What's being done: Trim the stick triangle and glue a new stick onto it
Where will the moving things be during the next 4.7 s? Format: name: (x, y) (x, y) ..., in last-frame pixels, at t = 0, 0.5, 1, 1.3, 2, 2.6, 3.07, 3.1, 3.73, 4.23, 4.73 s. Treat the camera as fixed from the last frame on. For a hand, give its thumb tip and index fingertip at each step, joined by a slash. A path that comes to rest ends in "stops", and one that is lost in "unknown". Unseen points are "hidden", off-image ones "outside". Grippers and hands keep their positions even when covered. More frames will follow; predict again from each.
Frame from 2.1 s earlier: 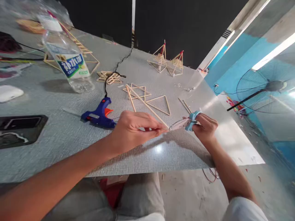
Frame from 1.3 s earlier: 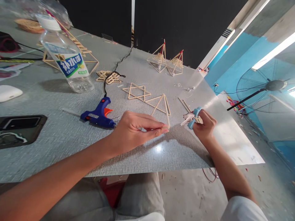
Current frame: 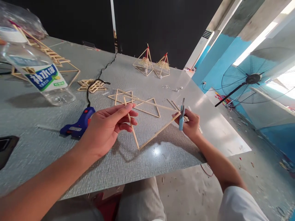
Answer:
wooden stick triangle: (147, 120) (147, 117) (142, 118) (136, 117) (132, 114) (135, 107) (134, 105) (134, 105) (132, 105) (135, 106) (155, 117)
light blue scissors: (183, 114) (181, 115) (179, 116) (173, 122) (166, 128) (169, 123) (169, 122) (169, 122) (172, 120) (177, 115) (183, 109)
left hand: (135, 106)/(135, 108) (133, 103)/(132, 107) (133, 101)/(132, 107) (132, 100)/(131, 107) (122, 95)/(125, 101) (115, 95)/(120, 97) (115, 95)/(120, 97) (115, 95)/(120, 97) (115, 94)/(120, 98) (118, 97)/(122, 99) (141, 111)/(144, 115)
right hand: (172, 116)/(178, 119) (172, 116)/(178, 119) (171, 117)/(177, 119) (172, 122)/(175, 124) (176, 125)/(174, 127) (178, 121)/(176, 123) (177, 120)/(176, 122) (177, 119)/(176, 122) (176, 118)/(179, 121) unknown

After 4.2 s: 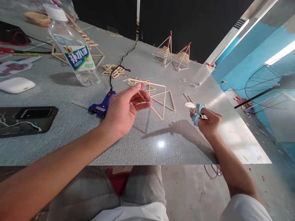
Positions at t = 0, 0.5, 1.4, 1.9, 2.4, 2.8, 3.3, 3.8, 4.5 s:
wooden stick triangle: (153, 96) (171, 109) (170, 123) (165, 134) stops
light blue scissors: (195, 111) (204, 105) (186, 111) (189, 115) (208, 133) stops
black smartphone: (22, 122) (22, 122) (22, 122) (22, 122) (29, 118) (34, 116) outside outside (183, 173)
left hand: (142, 83)/(145, 86) (165, 99)/(165, 105) (170, 134)/(183, 135) (100, 141)/(121, 129) unknown

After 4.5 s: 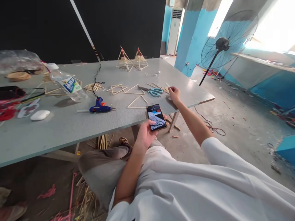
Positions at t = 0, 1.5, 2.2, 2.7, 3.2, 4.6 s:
black smartphone: (156, 117) (147, 98) stops
left hand: (155, 121)/(159, 111) (144, 107)/(148, 98) (144, 106)/(149, 100) (144, 107)/(149, 101) (144, 107)/(148, 100) (148, 111)/(149, 101)
right hand: (169, 88)/(168, 89) (148, 109)/(147, 102) (149, 108)/(147, 102) (150, 107)/(148, 102) (148, 112)/(147, 101) (148, 107)/(149, 101)

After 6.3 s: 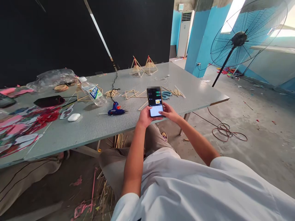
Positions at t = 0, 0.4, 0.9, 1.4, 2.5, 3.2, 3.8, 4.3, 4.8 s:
left hand: (152, 108)/(158, 104) (152, 112)/(156, 104) (156, 113)/(157, 104) (152, 110)/(156, 103) (152, 112)/(156, 103) (151, 110)/(156, 102) (151, 111)/(156, 102) (153, 108)/(157, 103) (153, 111)/(157, 103)

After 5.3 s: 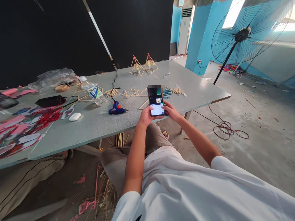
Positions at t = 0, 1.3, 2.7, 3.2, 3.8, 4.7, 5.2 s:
left hand: (154, 109)/(158, 102) (153, 111)/(157, 99) (151, 103)/(158, 102) (152, 103)/(158, 102) (154, 108)/(158, 103) (158, 109)/(160, 102) (153, 106)/(157, 101)
right hand: (160, 108)/(160, 105) (160, 104)/(159, 104) (157, 115)/(157, 99) (158, 112)/(158, 101) (159, 107)/(159, 103) (158, 100)/(159, 103) (160, 107)/(158, 102)

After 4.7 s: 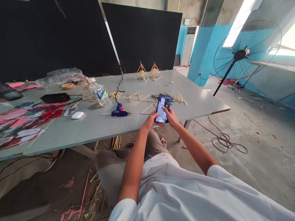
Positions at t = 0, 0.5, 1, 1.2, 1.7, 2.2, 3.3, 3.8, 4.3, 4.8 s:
left hand: (161, 115)/(163, 108) (155, 112)/(160, 108) (154, 111)/(159, 107) (154, 111)/(159, 108) (154, 111)/(159, 108) (154, 111)/(159, 107) (157, 113)/(160, 109) (156, 112)/(161, 110) (157, 112)/(161, 109) (159, 114)/(162, 108)
right hand: (162, 107)/(161, 110) (163, 113)/(161, 108) (160, 119)/(160, 107) (160, 120)/(160, 107) (160, 121)/(160, 107) (160, 121)/(160, 107) (161, 114)/(161, 109) (161, 114)/(161, 109) (161, 111)/(161, 109) unknown

